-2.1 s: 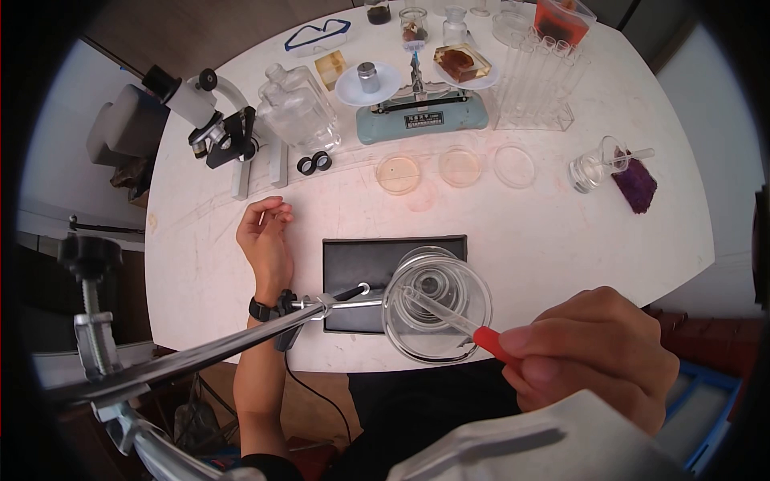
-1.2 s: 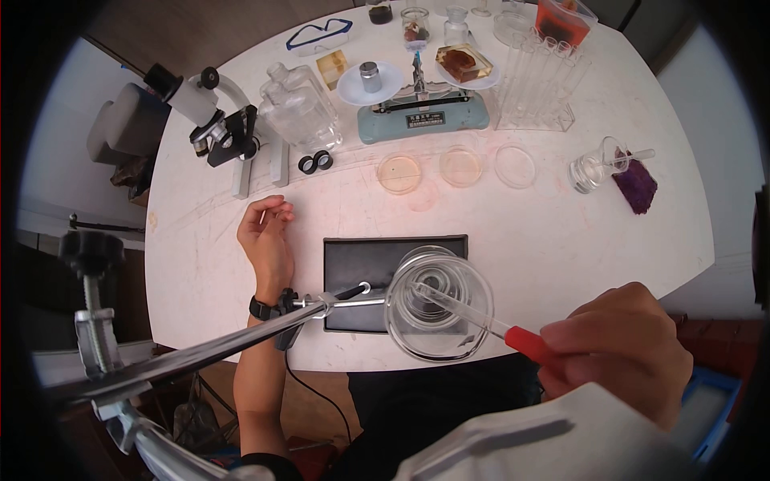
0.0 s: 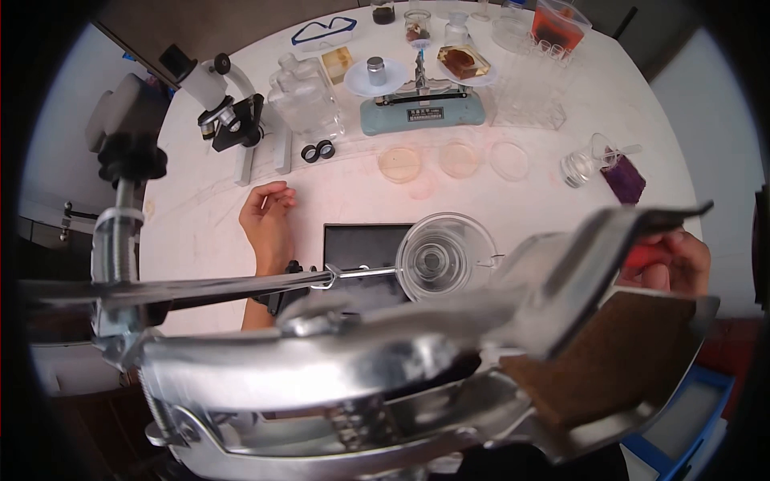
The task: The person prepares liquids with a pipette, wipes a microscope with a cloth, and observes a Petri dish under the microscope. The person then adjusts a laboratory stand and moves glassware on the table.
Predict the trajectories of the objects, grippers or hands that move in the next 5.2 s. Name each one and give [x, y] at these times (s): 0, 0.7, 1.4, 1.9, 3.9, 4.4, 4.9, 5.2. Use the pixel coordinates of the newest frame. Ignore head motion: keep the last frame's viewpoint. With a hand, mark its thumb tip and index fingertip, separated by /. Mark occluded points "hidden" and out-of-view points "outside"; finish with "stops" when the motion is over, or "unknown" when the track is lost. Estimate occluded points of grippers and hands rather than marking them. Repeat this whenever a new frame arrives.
glass dropper with red bulb: [630, 257] [653, 202] [660, 199] [658, 194] [657, 194] [657, 194] [657, 196] [672, 193]
right hand: [656, 276]/[667, 227] [683, 224]/[687, 210] [680, 211]/[682, 209] [677, 204]/[679, 203] [676, 200]/[678, 201] [676, 200]/[676, 201] [677, 202]/[678, 203] [693, 208]/[690, 208]

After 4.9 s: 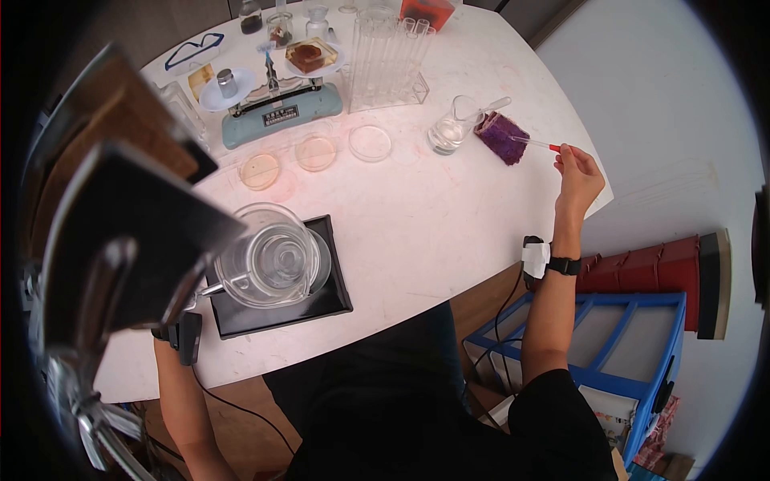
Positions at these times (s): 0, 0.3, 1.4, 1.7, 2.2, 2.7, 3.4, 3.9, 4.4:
glass dropper with red bulb: [541, 144] [557, 137] [604, 128] [590, 115] [566, 90] [568, 87] [556, 132] [530, 148] [518, 156]
right hand: [565, 145]/[567, 147] [585, 146]/[581, 148] [621, 142]/[603, 137] [621, 133]/[601, 130] [609, 103]/[606, 106] [615, 105]/[613, 98] [579, 143]/[584, 138] [540, 168]/[548, 159] [528, 179]/[531, 171]

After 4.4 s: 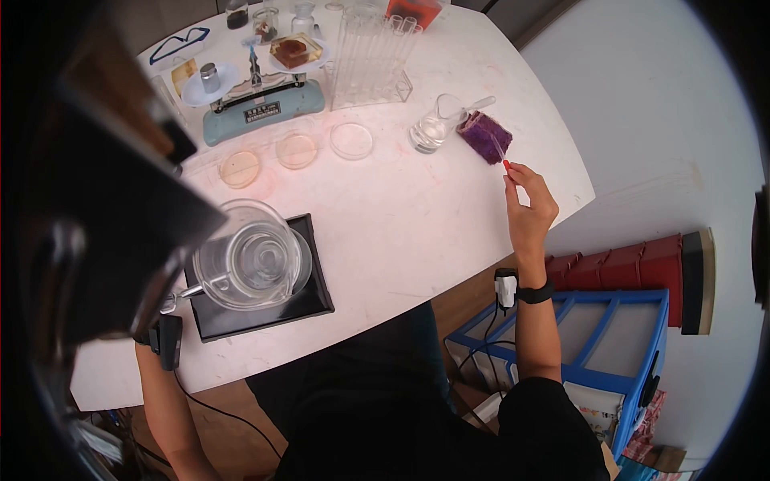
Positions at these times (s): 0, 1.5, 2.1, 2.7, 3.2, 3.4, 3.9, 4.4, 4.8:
glass dropper with red bulb: [502, 155] [506, 155] [566, 146] [576, 117] [546, 110] [540, 110] [533, 111] [527, 114] [521, 120]
right hand: [511, 178]/[515, 170] [516, 176]/[518, 169] [595, 168]/[598, 158] [608, 131]/[608, 120] [573, 110]/[572, 101] [566, 107]/[565, 99] [558, 104]/[557, 98] [551, 106]/[549, 99] [544, 109]/[543, 104]

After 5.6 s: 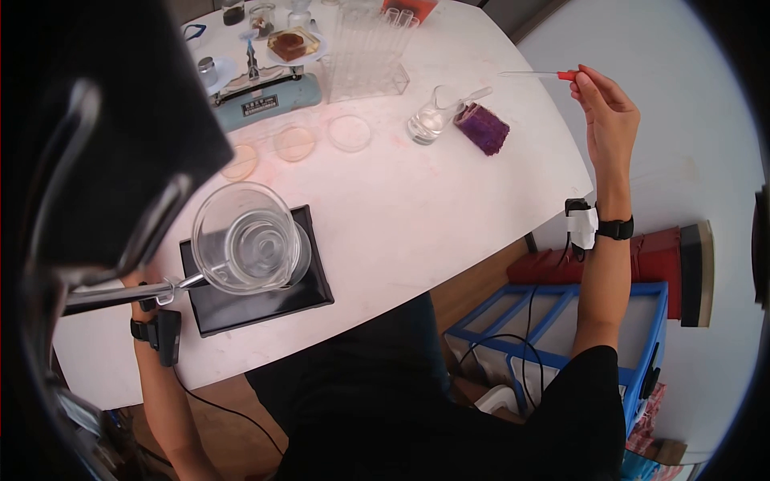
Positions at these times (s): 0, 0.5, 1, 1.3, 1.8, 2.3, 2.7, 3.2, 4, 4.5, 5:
glass dropper with red bulb: [546, 75] [480, 85] [458, 97] [453, 99] [447, 101] stops
right hand: [581, 76]/[578, 67] [509, 69]/[506, 63] [480, 78]/[479, 72] [473, 79]/[471, 73] stops

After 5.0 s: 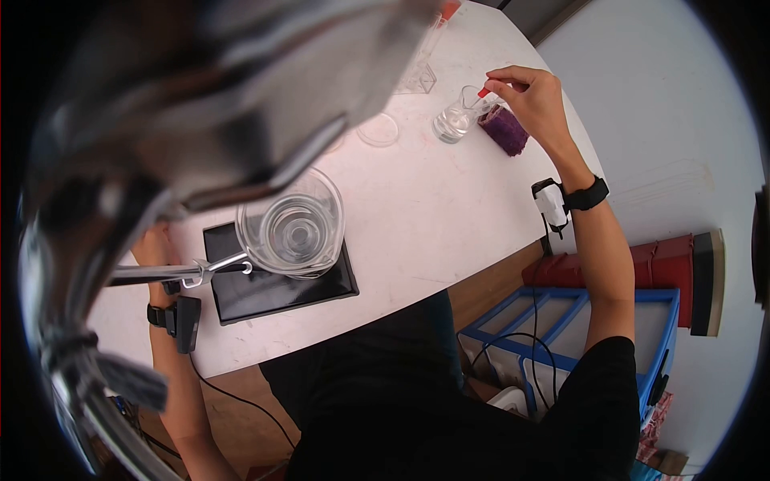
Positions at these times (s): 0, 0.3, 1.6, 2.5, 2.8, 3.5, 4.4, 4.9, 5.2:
glass dropper with red bulb: [472, 101] [472, 102] [470, 104] [469, 103] [468, 104] [481, 94] [500, 81] stops
right hand: [494, 83]/[493, 78] [491, 85]/[492, 80] [488, 86]/[491, 80] [489, 86]/[491, 80] [487, 87]/[488, 79] [501, 76]/[501, 69] [522, 62]/[525, 58] stops

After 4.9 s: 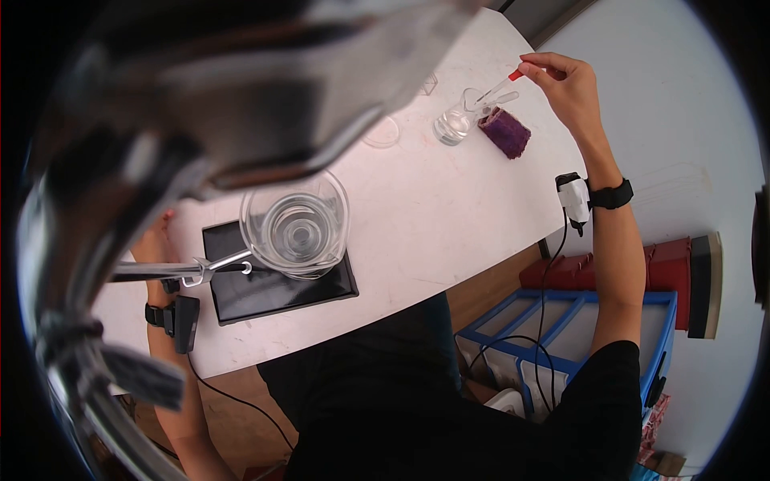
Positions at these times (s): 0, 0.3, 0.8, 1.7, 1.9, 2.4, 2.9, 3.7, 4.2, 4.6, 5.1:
glass dropper with red bulb: [502, 84] [501, 84] [500, 85] [501, 85] [500, 85] [500, 85] [501, 86] [493, 93] [488, 90] [490, 95] [481, 104]
right hand: [523, 66]/[525, 60] [522, 66]/[524, 59] [520, 66]/[522, 61] [519, 67]/[520, 62] [520, 67]/[521, 62] [518, 67]/[521, 61] [520, 67]/[521, 62] [512, 74]/[512, 68] [509, 74]/[510, 67] [509, 76]/[510, 70] [499, 86]/[500, 78]

